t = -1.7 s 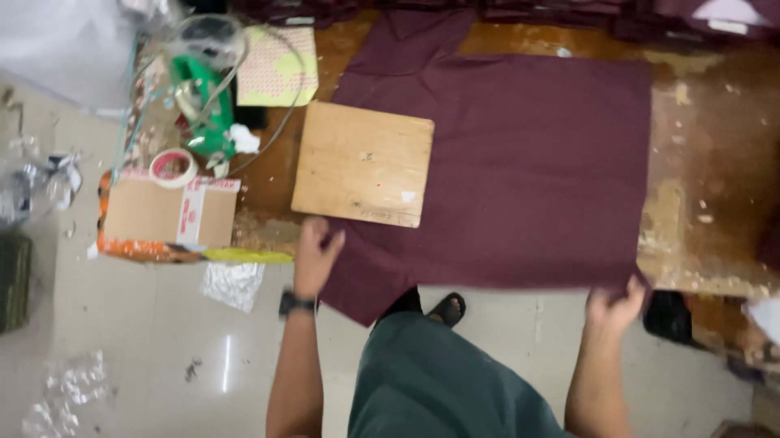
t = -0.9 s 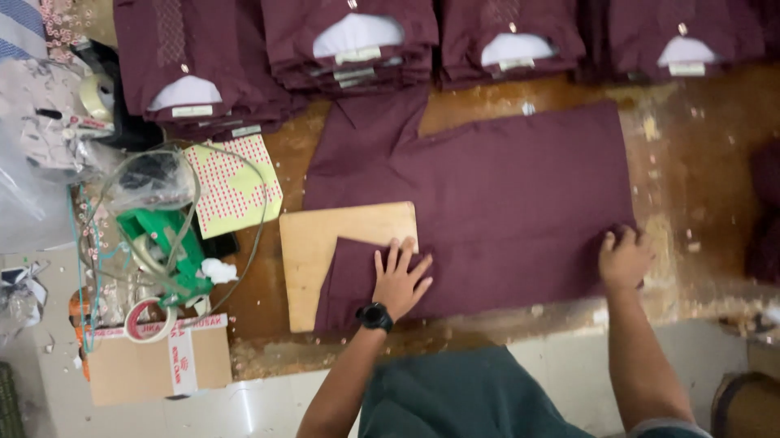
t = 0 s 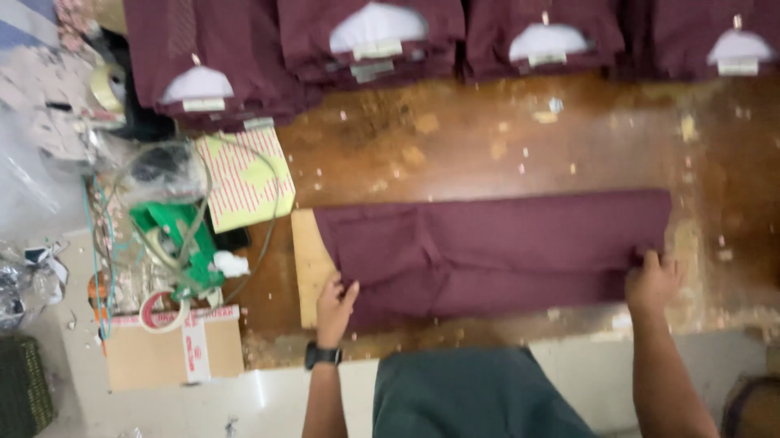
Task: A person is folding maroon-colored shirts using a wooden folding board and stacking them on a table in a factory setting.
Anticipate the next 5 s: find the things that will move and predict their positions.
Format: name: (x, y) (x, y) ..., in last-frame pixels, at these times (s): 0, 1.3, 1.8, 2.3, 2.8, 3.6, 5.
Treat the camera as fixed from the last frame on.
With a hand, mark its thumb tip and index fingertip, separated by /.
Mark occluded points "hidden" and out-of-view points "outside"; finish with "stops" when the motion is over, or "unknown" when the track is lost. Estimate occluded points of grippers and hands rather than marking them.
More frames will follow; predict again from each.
wooden folding board: (312, 268) (312, 268) (312, 268) (312, 268) (314, 270) (474, 305) (565, 211)
maroon shirt: (487, 255) (474, 259) (440, 271) (394, 289) (366, 287) (395, 288) (354, 265)
left hand: (354, 283)/(348, 275) (634, 307)/(628, 295) (540, 330)/(511, 317) (397, 333)/(392, 322) (327, 338)/(329, 337) (427, 357)/(419, 349) (328, 312)/(321, 282)
right hand: (640, 274)/(639, 251) (624, 207)/(622, 190) (586, 277)/(561, 272) (369, 298)/(370, 286) (344, 231)/(346, 209) (486, 290)/(484, 285) (378, 240)/(382, 227)

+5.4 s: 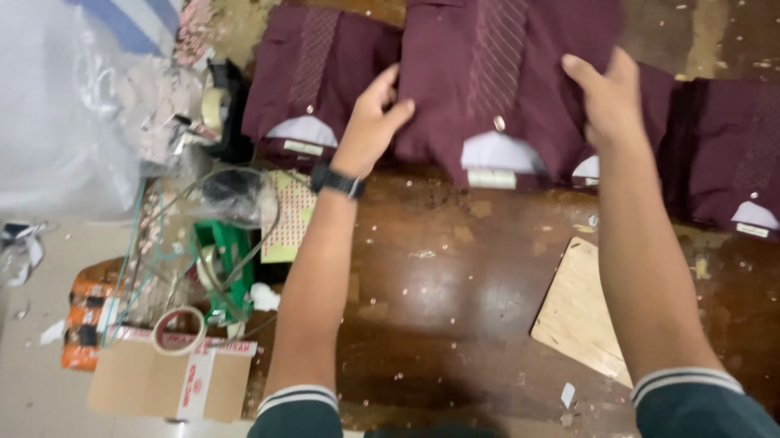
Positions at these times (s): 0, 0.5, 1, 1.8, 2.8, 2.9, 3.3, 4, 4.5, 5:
maroon shirt: hidden hidden outside outside outside outside outside (501, 301) (507, 299) (514, 296)
left hand: (414, 109)/(409, 69) (399, 309)/(396, 299) outside outside outside outside outside (351, 361)/(343, 344) (407, 276)/(397, 253) (517, 244)/(516, 220)
right hand: (558, 70)/(577, 48) (518, 301)/(526, 293) outside outside outside outside outside (476, 316)/(486, 292) (593, 333)/(606, 312) (528, 222)/(535, 208)

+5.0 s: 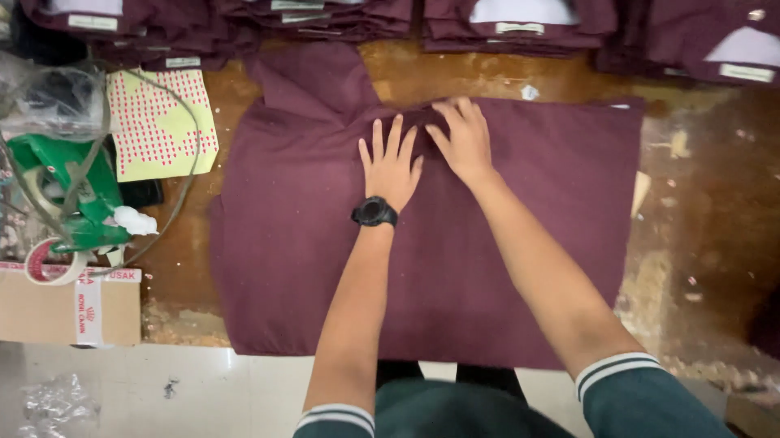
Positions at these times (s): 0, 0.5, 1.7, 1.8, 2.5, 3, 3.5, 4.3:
wooden folding board: (640, 192) (640, 192) (685, 231) (750, 242) (285, 254) (218, 247) stops
maroon shirt: (433, 225) (425, 227) (430, 235) (430, 235) (430, 235) (430, 235) (434, 262) (430, 219)
left hand: (421, 162)/(416, 131) (421, 156)/(412, 129) (467, 249)/(458, 213) (444, 246)/(443, 219) (203, 316)/(191, 296) (183, 351)/(172, 341) (253, 421)/(257, 403) (329, 298)/(336, 272)
right hand: (429, 132)/(434, 111) (418, 105)/(421, 104) (690, 270)/(722, 278) (748, 297)/(754, 304) (352, 269)/(359, 261) (523, 384)/(542, 383) (508, 414)/(507, 416) (469, 303)/(486, 283)

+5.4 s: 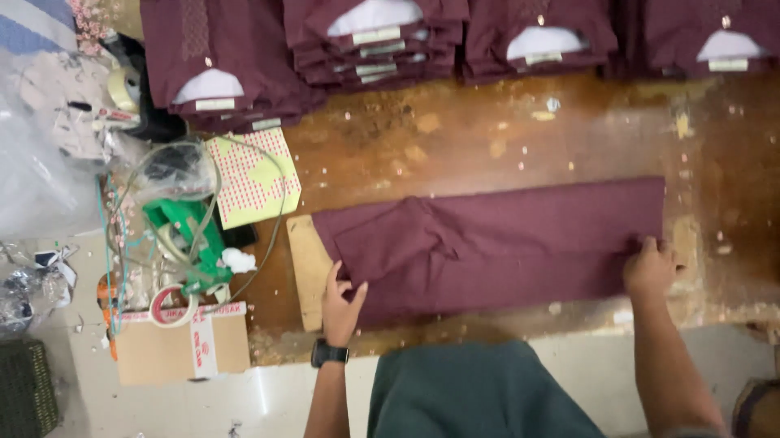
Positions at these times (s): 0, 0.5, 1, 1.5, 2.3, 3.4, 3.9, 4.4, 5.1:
wooden folding board: (307, 270) (307, 270) (307, 270) (307, 270) (307, 270) (307, 270) (307, 270) (297, 274) (462, 312)
maroon shirt: (487, 253) (487, 259) (510, 257) (510, 256) (488, 257) (451, 274) (394, 281) (353, 273) (389, 282)
left hand: (361, 283)/(338, 262) (444, 264)/(439, 238) (510, 264)/(496, 250) (510, 289)/(502, 293) (618, 256)/(624, 239) (556, 326)/(523, 316) (397, 313)/(401, 311) (324, 328)/(326, 333) (413, 361)/(404, 353)
right hand: (640, 258)/(642, 241) (525, 273)/(543, 270) (672, 309)/(672, 309) (649, 244)/(646, 242) (650, 208)/(645, 185) (587, 263)/(560, 262) (381, 276)/(381, 268) (331, 230)/(336, 205) (465, 240)/(447, 237)

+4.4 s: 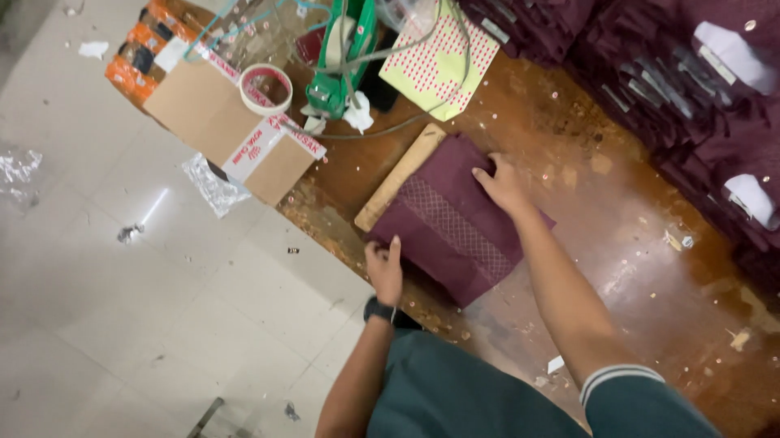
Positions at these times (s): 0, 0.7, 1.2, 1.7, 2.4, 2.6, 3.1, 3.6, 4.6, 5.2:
wooden folding board: (400, 176) (501, 328) (501, 322) (506, 327) (507, 326) (527, 361) (635, 339) stops
maroon shirt: (457, 221) (480, 252) (479, 243) (479, 246) (483, 246) (487, 240) (481, 240) (506, 256) outside outside
left hand: (394, 241)/(378, 244) (436, 331)/(436, 319) (443, 307)/(430, 298) (442, 306)/(433, 301) (453, 308)/(440, 299) (452, 309)/(436, 294) (439, 294)/(429, 288) (476, 283)/(474, 250) (716, 212)/(738, 188) (473, 381)/(474, 366)
right hand: (474, 172)/(490, 156) (565, 280)/(557, 265) (543, 265)/(544, 253) (546, 250)/(545, 247) (512, 349)/(507, 355) (542, 428)/(536, 431) (576, 300)/(587, 293) (547, 295)/(547, 281) (760, 273)/outside (483, 365)/(470, 348)

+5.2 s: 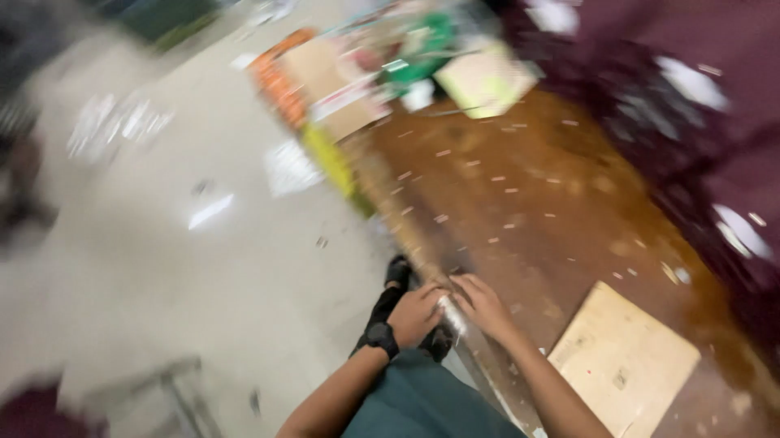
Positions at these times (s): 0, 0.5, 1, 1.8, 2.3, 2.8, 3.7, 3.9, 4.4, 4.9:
maroon shirt: (34, 414) (34, 414) (34, 414) (123, 437) (347, 434) outside (560, 269) (547, 268) stops
left hand: (443, 311)/(448, 297) outside outside (166, 424)/(164, 429) (273, 314)/(281, 309) (439, 353)/(419, 358) (519, 175)/(525, 159) (533, 174)/(544, 155) (574, 344)/(594, 331) (479, 227)/(482, 211)
right hand: (455, 298)/(449, 280) outside (55, 422)/(72, 416) (321, 380)/(342, 348) outside outside (595, 344)/(628, 343) (636, 378)/(660, 381) (663, 430)/outside unknown

